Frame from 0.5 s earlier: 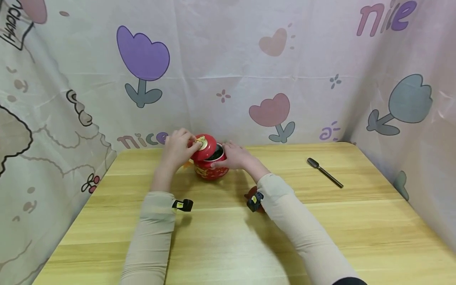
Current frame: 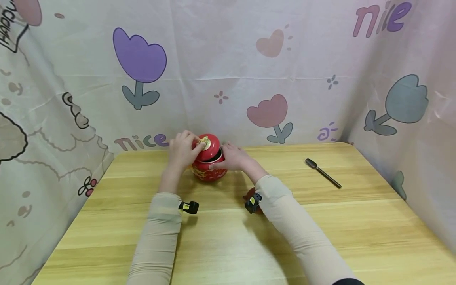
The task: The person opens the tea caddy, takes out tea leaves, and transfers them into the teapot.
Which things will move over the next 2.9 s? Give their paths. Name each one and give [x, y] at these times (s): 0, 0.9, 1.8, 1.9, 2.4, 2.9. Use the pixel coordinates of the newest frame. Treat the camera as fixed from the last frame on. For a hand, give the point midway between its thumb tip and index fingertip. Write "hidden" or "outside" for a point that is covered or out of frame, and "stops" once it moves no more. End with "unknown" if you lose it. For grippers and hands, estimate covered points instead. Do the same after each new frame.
left hand: [197, 144] [200, 146] [201, 147] [201, 148] [200, 148] [188, 151]

